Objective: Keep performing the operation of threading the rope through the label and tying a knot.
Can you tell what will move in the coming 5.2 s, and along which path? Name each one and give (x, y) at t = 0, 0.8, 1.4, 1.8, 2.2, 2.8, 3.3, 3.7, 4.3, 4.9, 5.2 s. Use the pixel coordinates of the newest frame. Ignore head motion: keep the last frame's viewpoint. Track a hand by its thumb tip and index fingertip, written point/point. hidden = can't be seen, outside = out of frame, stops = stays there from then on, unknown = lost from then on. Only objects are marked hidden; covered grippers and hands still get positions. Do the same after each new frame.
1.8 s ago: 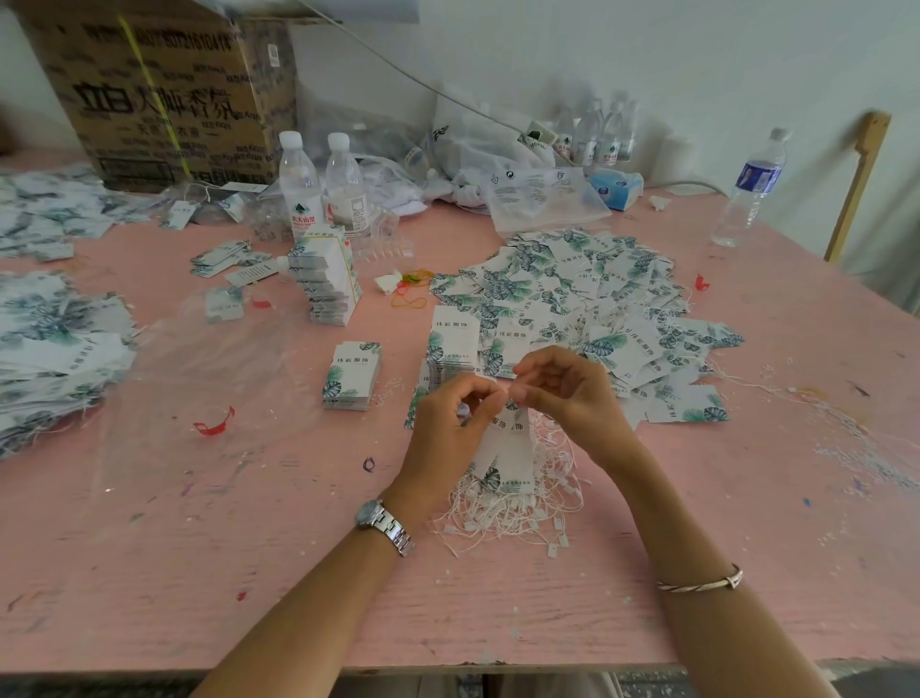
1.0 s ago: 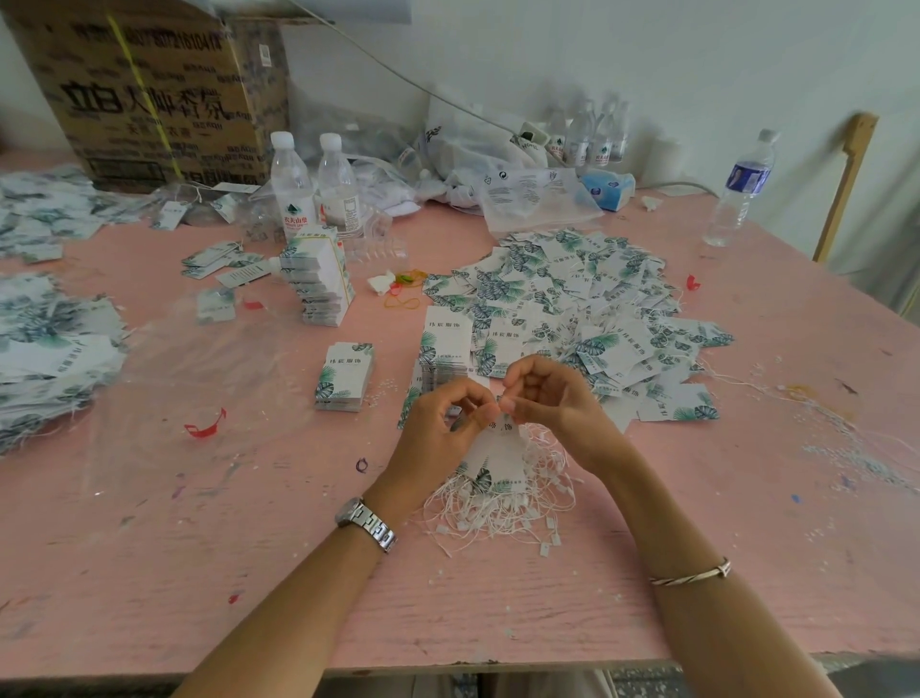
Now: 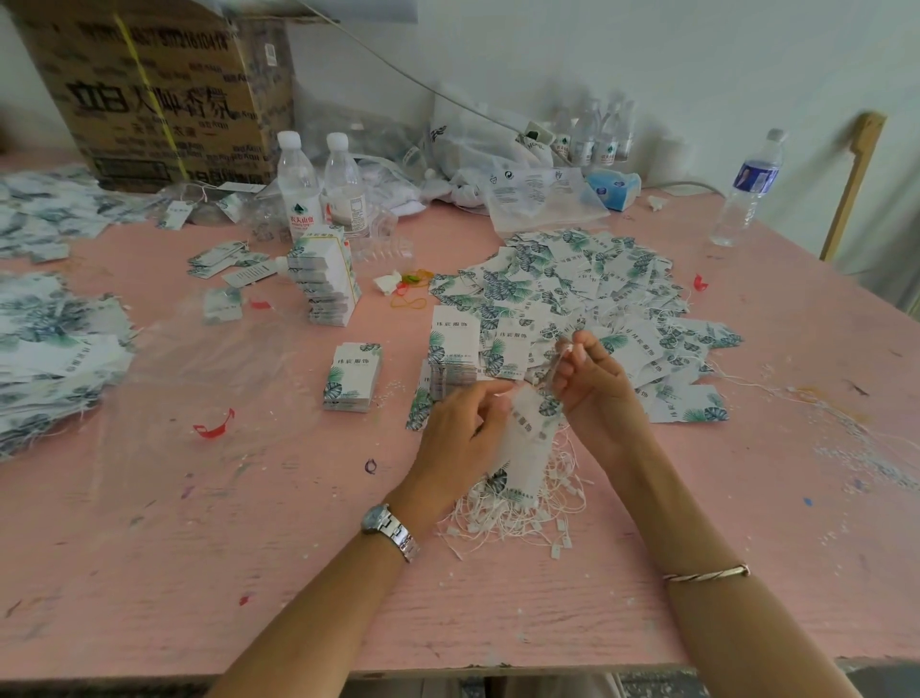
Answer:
leaf-print tag pair with string: (526, 440) (532, 414) (514, 346) (631, 342) (634, 348) stops
white tag string: hidden hidden hidden hidden hidden (513, 399) (527, 381) (524, 382) (516, 356) (575, 395) (534, 379)
left hand: (506, 396)/(513, 380) (518, 393)/(517, 397) (468, 363)/(470, 362) (483, 376)/(484, 379) (515, 410)/(510, 397) (512, 399)/(505, 396) (528, 396)/(529, 384) (514, 385)/(527, 382) (461, 362)/(458, 371) (555, 455)/(533, 463) (517, 396)/(522, 375)
right hand: (567, 351)/(574, 341) (575, 350)/(576, 343) (538, 364)/(550, 349) (630, 355)/(638, 337) (569, 350)/(568, 345) (510, 390)/(512, 398) (537, 364)/(531, 380) (532, 372)/(526, 388) (565, 354)/(570, 368) (595, 334)/(589, 341) (541, 363)/(548, 376)

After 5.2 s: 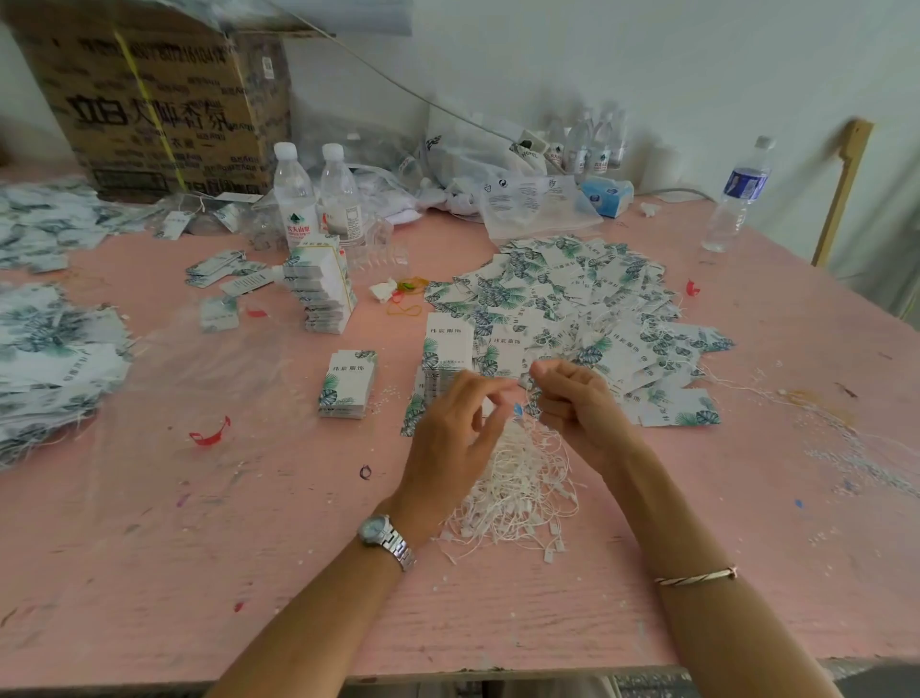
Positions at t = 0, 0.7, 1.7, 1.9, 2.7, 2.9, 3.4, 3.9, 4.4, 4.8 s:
white tag string: (526, 384) (508, 398) (510, 392) (509, 391) (509, 389) (511, 389) (508, 390) (511, 389) (512, 387) (524, 366)
leaf-print paper tag: (448, 341) (448, 341) (447, 344) (448, 346) (451, 344) (448, 345) (448, 346) (449, 344) (451, 348) (499, 382)
left hand: (509, 401)/(514, 381) (506, 402)/(499, 394) (435, 373)/(430, 370) (437, 368)/(432, 370) (442, 367)/(436, 363) (433, 363)/(431, 356) (413, 367)/(423, 341) (429, 365)/(430, 347) (447, 371)/(446, 362) (493, 402)/(501, 395)
right hand: (533, 368)/(540, 381) (508, 401)/(505, 409) (509, 392)/(512, 397) (511, 391)/(513, 396) (511, 391)/(517, 397) (512, 391)/(518, 397) (509, 393)/(515, 397) (512, 390)/(520, 397) (512, 388)/(520, 396) (531, 365)/(529, 374)

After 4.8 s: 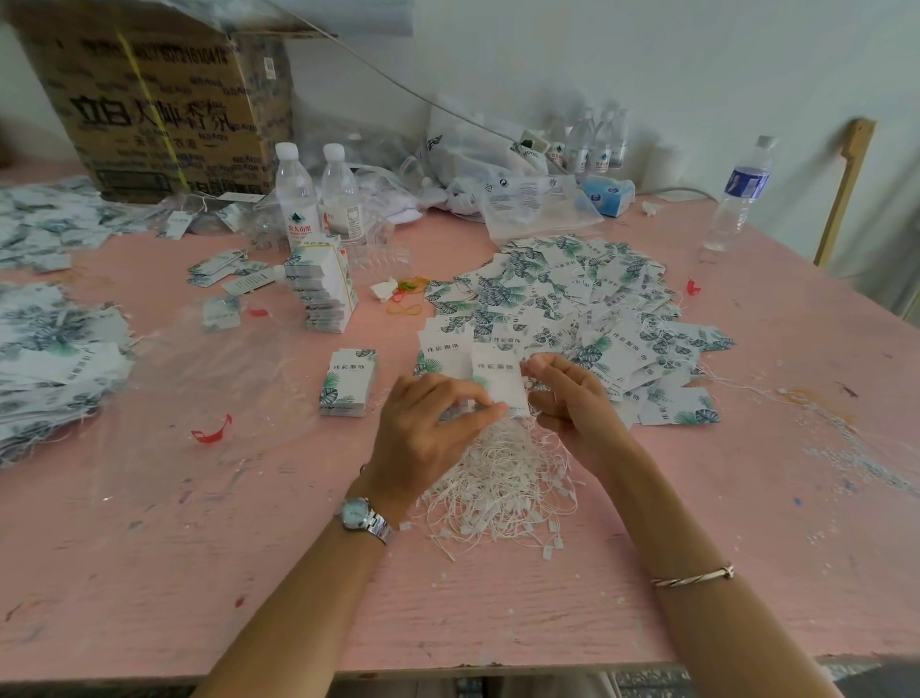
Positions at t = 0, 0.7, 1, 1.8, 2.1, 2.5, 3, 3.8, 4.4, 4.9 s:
white tag string: (523, 364) (503, 392) (517, 372) (504, 378) (508, 386) (503, 383) (499, 387) (500, 392) (500, 388) (517, 373)
leaf-print paper tag: (497, 380) (502, 421) (507, 426) (506, 424) (497, 436) (497, 433) (497, 441) (508, 452) (509, 448) (516, 432)
translucent leaf-print tag: (348, 379) (348, 379) (348, 379) (348, 379) (348, 379) (348, 379) (348, 379) (348, 376) (338, 344) (450, 375)
left hand: (492, 400)/(500, 393) (478, 376)/(473, 357) (476, 379)/(480, 367) (500, 388)/(490, 364) (500, 389)/(495, 383) (491, 386)/(485, 382) (487, 381)/(478, 381) (336, 370)/(318, 373) (328, 342)/(328, 373) (443, 365)/(427, 326)
right hand: (530, 364)/(528, 372) (504, 388)/(505, 395) (519, 375)/(520, 379) (515, 407)/(504, 389) (507, 398)/(507, 393) (511, 373)/(487, 362) (500, 389)/(500, 396) (502, 395)/(501, 403) (500, 393)/(500, 402) (521, 378)/(519, 385)

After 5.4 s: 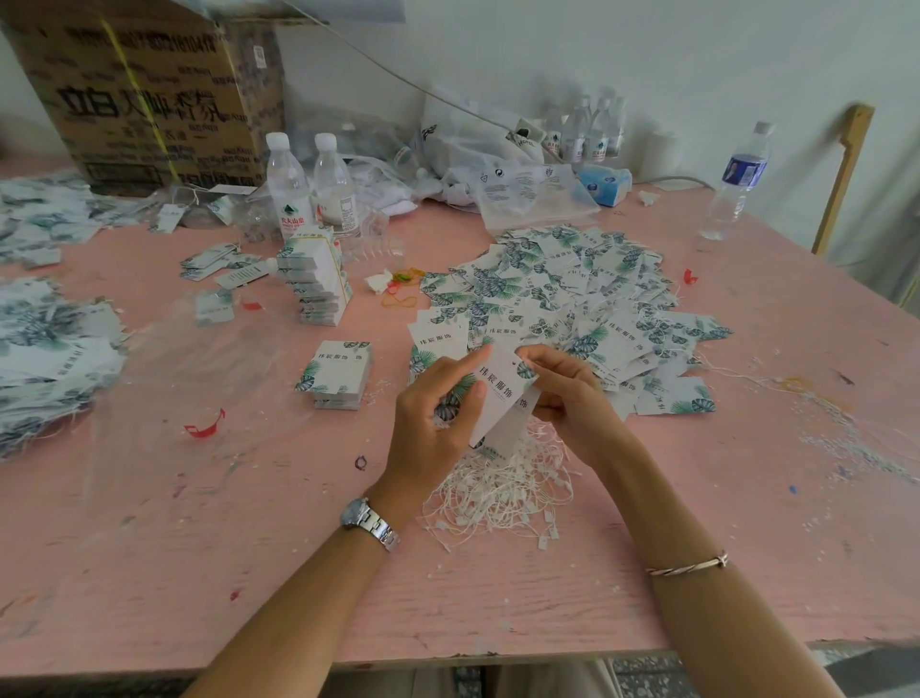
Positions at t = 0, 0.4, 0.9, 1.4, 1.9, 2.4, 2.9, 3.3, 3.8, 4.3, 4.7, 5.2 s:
white tag string: (517, 354) (513, 359) (507, 380) (517, 379) (503, 361) (502, 374) (495, 375) (494, 376) (496, 376) (496, 380) stops
leaf-print paper tag: (513, 429) (516, 433) (513, 444) (510, 435) (502, 434) (505, 445) stops
translucent leaf-print tag: (489, 391) (492, 397) (500, 427) (485, 428) (475, 418) (489, 424) (491, 432) stops
left hand: (479, 382)/(483, 344) (490, 387)/(485, 355) (502, 385)/(495, 375) (471, 385)/(465, 394) (461, 364)/(462, 359) (474, 370)/(479, 362) (486, 380)/(481, 371) (488, 380)/(483, 373) (487, 381)/(482, 374) (490, 382)/(482, 381) (491, 386)/(481, 385) (494, 389)/(482, 388)
right hand: (518, 363)/(509, 365) (517, 372)/(506, 373) (506, 387)/(505, 396) (546, 371)/(548, 364) (546, 357)/(529, 344) (530, 359)/(519, 346) (504, 375)/(498, 368) (503, 375)/(497, 372) (502, 374)/(498, 372) (499, 379)/(498, 378) (497, 385)/(495, 381) (498, 382)/(497, 387)

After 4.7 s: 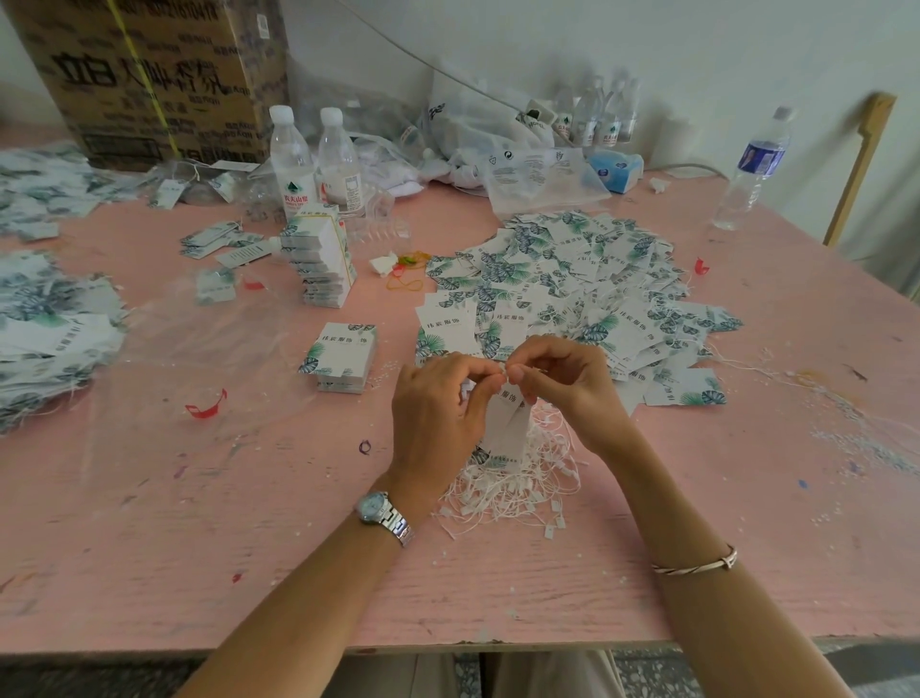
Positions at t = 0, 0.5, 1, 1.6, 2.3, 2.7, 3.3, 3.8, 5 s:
white tag string: (506, 370) (506, 372) (505, 375) (531, 350) (541, 332) (512, 325) hidden hidden hidden
leaf-print paper tag: (509, 435) (508, 436) (509, 437) (513, 424) (528, 395) (507, 371) (633, 329) stops
translucent leaf-print tag: (500, 423) (500, 426) (501, 428) (506, 414) (525, 385) (495, 360) (628, 326) stops
left hand: (500, 373)/(490, 371) (503, 375)/(491, 375) (503, 379)/(493, 383) (489, 362)/(497, 339) (505, 367)/(497, 331) (472, 344)/(451, 320) (488, 384)/(482, 375) (491, 410)/(494, 387) (497, 381)/(488, 382)
right hand: (506, 371)/(504, 367) (507, 368)/(506, 374) (506, 376)/(506, 381) (555, 342)/(549, 339) (559, 335)/(558, 332) (510, 371)/(523, 349) (611, 337)/(635, 323) (555, 343)/(546, 343) (565, 322)/(559, 340)

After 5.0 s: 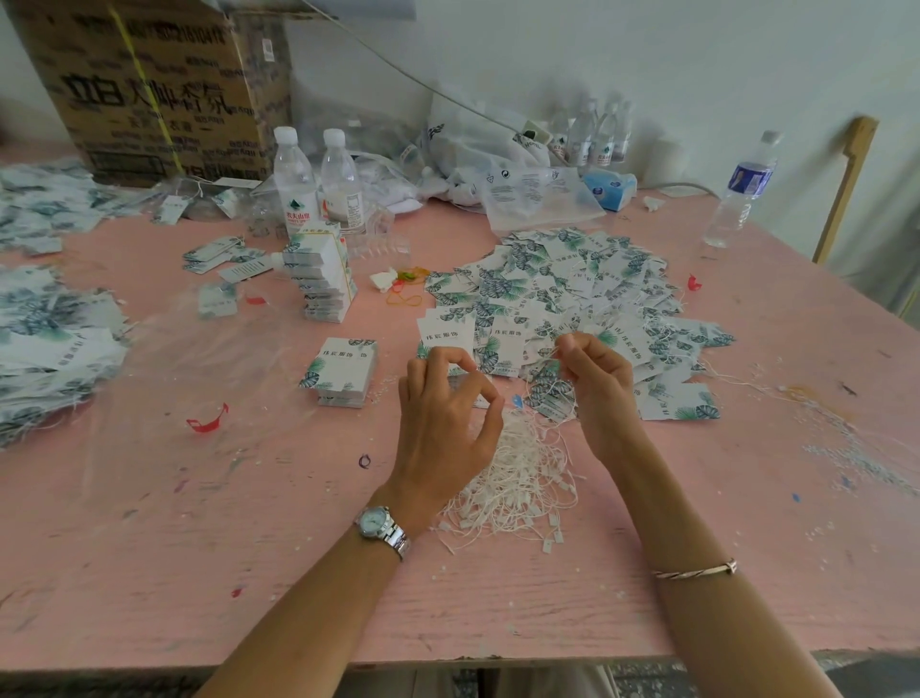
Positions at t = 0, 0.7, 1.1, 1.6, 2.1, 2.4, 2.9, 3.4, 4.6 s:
white tag string: (529, 373) (594, 368) (600, 381) (518, 387) (506, 381) (516, 378) (519, 376) (530, 355) (514, 382)
leaf-print paper tag: (446, 334) (446, 334) (446, 334) (446, 334) (446, 334) (448, 344) (450, 347) (506, 375) (501, 415)
left hand: (496, 396)/(487, 397) (518, 429)/(505, 424) (500, 444)/(491, 440) (509, 391)/(512, 374) (493, 383)/(486, 372) (446, 385)/(446, 360) (455, 379)/(456, 356) (486, 382)/(511, 380) (479, 370)/(478, 347)
right hand: (561, 339)/(555, 355) (639, 323)/(617, 339) (659, 320)/(636, 353) (511, 385)/(529, 412) (505, 384)/(511, 397) (519, 376)/(523, 383) (520, 373)/(528, 380) (535, 355)/(535, 361) (513, 380)/(518, 385)

